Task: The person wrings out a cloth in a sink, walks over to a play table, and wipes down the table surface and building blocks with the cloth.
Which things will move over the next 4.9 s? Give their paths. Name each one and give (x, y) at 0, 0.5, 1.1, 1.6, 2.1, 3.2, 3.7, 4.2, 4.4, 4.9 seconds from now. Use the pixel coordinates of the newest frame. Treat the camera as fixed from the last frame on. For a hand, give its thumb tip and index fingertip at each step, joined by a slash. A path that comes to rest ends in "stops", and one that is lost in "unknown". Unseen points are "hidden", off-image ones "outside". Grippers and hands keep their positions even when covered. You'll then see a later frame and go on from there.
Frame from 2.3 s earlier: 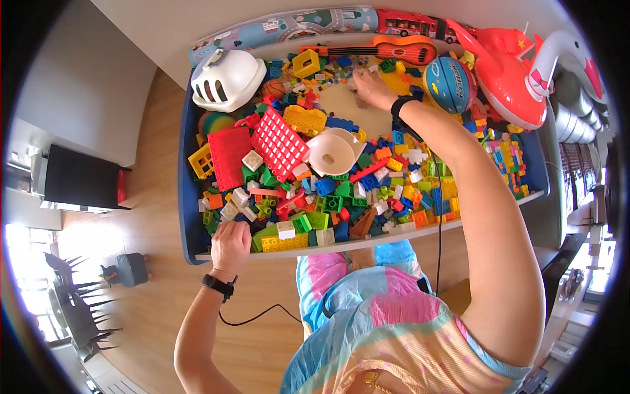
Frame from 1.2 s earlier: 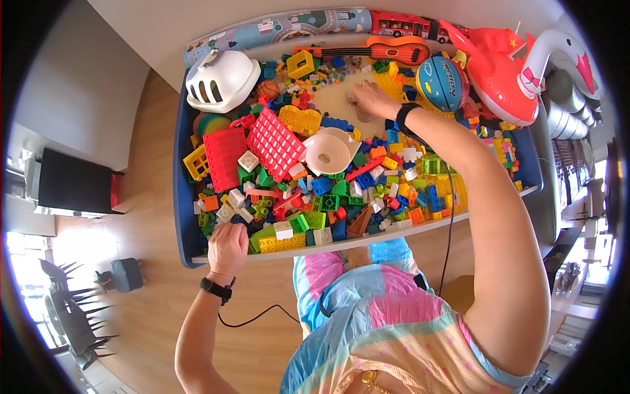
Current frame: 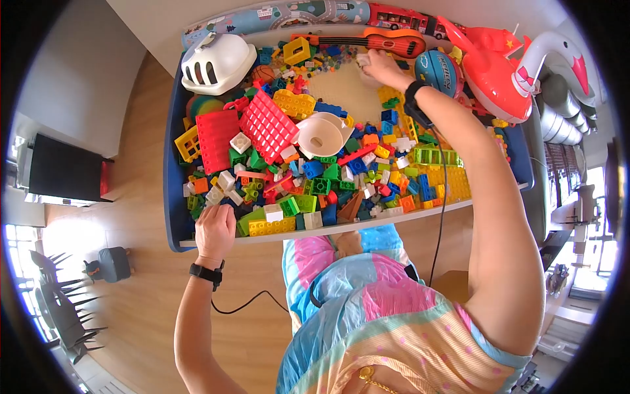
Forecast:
grey-brown cloth: (366, 71) (356, 93) (410, 187) (419, 209) (450, 133) (402, 149) (330, 178) (333, 187) (338, 188) (320, 196)
lime green toy ladder: (434, 156) (434, 156) (434, 156) (434, 156) (434, 156) (434, 156) (400, 110) (345, 89) stops
small lime green flat block: hidden hidden hidden hidden hidden hidden (438, 158) (423, 145) (433, 150) (442, 143)
left hand: (230, 210)/(228, 212) (231, 210)/(229, 211) (351, 202)/(359, 187) (433, 185)/(431, 186) (464, 130)/(450, 119) (411, 152)/(398, 124) (337, 178)/(323, 144) (340, 191)/(327, 159) (342, 194)/(330, 162) (327, 200)/(314, 170)
right hand: (365, 68)/(371, 59) (355, 89)/(355, 81) (424, 169)/(414, 153) (418, 218)/(427, 188) (480, 180)/(485, 175) (450, 161)/(444, 139) (434, 138)/(430, 123) (423, 162)/(424, 133) (432, 164)/(433, 144) (435, 156)/(436, 143)

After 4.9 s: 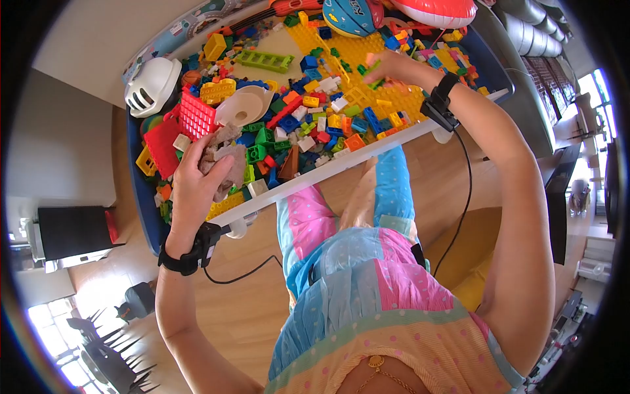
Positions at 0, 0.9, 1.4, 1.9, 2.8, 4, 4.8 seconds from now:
grey-brown cloth: (225, 158) (388, 53) (395, 61) (411, 86) (395, 60) (395, 62) (381, 69)
left hand: (228, 158)/(216, 137) (394, 61)/(390, 50) (382, 67)/(391, 58) (393, 87)/(405, 80) (383, 64)/(383, 61) (382, 69)/(382, 61) (372, 45)/(383, 53)
right hand: (364, 83)/(367, 71) (442, 83)/(442, 81) (445, 83)/(446, 82) (448, 80)/(448, 79) (428, 85)/(422, 85) (445, 60)/(433, 57) (443, 101)/(421, 74)

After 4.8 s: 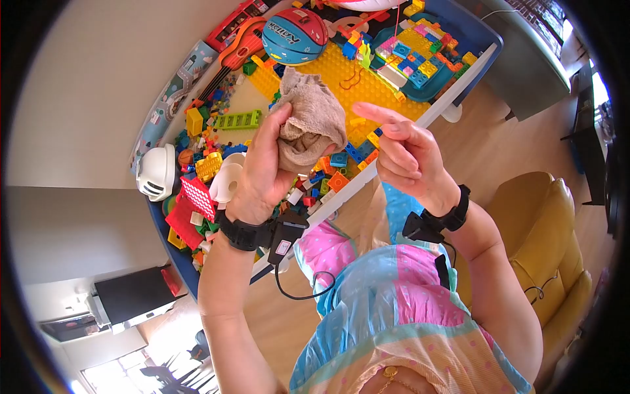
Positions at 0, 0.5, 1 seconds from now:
grey-brown cloth: (310, 120) (311, 136) (320, 140)
left hand: (284, 104)/(309, 97) (281, 115)/(316, 111) (292, 126)/(315, 113)
right hand: (389, 129)/(351, 107) (357, 167)/(331, 121) (362, 159)/(345, 106)

